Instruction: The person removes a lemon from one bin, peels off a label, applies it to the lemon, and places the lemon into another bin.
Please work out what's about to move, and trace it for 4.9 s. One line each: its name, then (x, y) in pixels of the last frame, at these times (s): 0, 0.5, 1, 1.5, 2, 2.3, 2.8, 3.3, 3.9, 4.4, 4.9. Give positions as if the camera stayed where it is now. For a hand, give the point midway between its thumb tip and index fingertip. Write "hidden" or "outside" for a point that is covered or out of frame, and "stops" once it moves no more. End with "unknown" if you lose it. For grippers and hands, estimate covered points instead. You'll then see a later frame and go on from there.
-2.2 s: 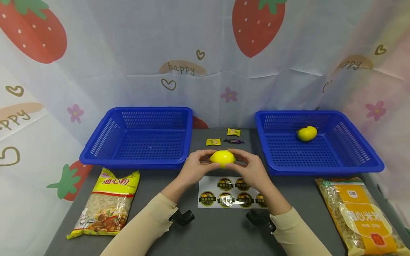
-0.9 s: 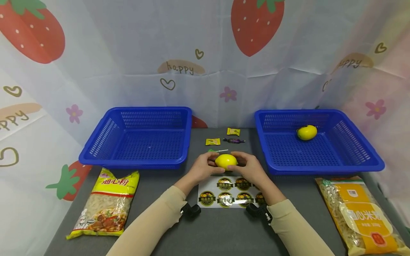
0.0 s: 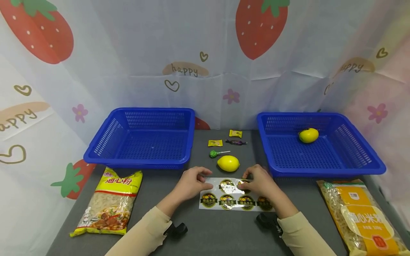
yellow lemon: (228, 164) (228, 164) (228, 164) (228, 164) (228, 164) (228, 164) (228, 164) (228, 164) (228, 165) (227, 171) (224, 181)
round black and gold sticker: (209, 201) (207, 198) (206, 196) (206, 197) (206, 195) (207, 197) (206, 189) (206, 190) (206, 187) (207, 186) (209, 185)
left hand: (210, 176) (202, 178) (204, 189) (203, 189) (203, 188) (203, 190) (203, 184) (203, 183) (206, 181) (208, 180) (210, 178)
right hand: (237, 180) (236, 177) (236, 174) (236, 175) (235, 175) (235, 175) (235, 178) (233, 171) (225, 158) (220, 163) (219, 171)

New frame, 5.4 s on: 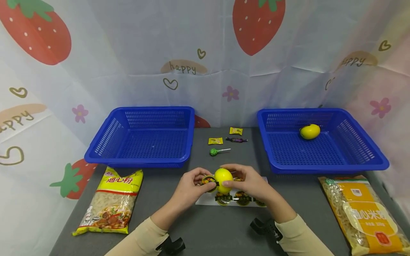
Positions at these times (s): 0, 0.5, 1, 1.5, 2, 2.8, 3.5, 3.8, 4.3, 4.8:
round black and gold sticker: (209, 183) (209, 184) (209, 183) (211, 183) (212, 183) (214, 181) (216, 180) (218, 181) (221, 179) (223, 181)

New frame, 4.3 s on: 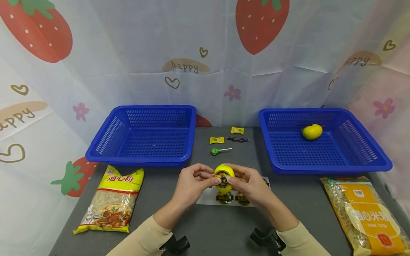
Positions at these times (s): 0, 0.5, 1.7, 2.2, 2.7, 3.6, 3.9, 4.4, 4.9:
yellow lemon: (224, 178) (226, 179) (225, 176) (225, 177) (225, 177) (230, 178) (233, 178) (251, 171) (275, 158)
round black and gold sticker: (222, 179) (225, 181) (222, 178) (222, 179) (222, 179) (228, 179) (230, 180) (249, 170) (274, 155)
left hand: (214, 172) (213, 173) (219, 172) (219, 172) (220, 172) (224, 172) (226, 171) (243, 165) (266, 154)
right hand: (221, 168) (224, 167) (239, 156) (269, 146) (307, 139) (362, 146) (362, 152) stops

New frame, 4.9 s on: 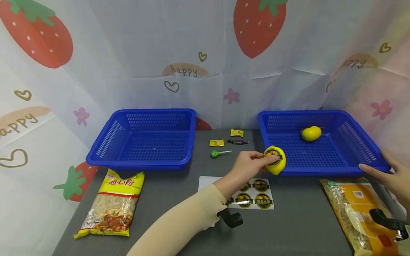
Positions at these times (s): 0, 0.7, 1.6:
yellow lemon: (275, 160) (287, 159) (304, 144)
left hand: (266, 156) (273, 151) (268, 154)

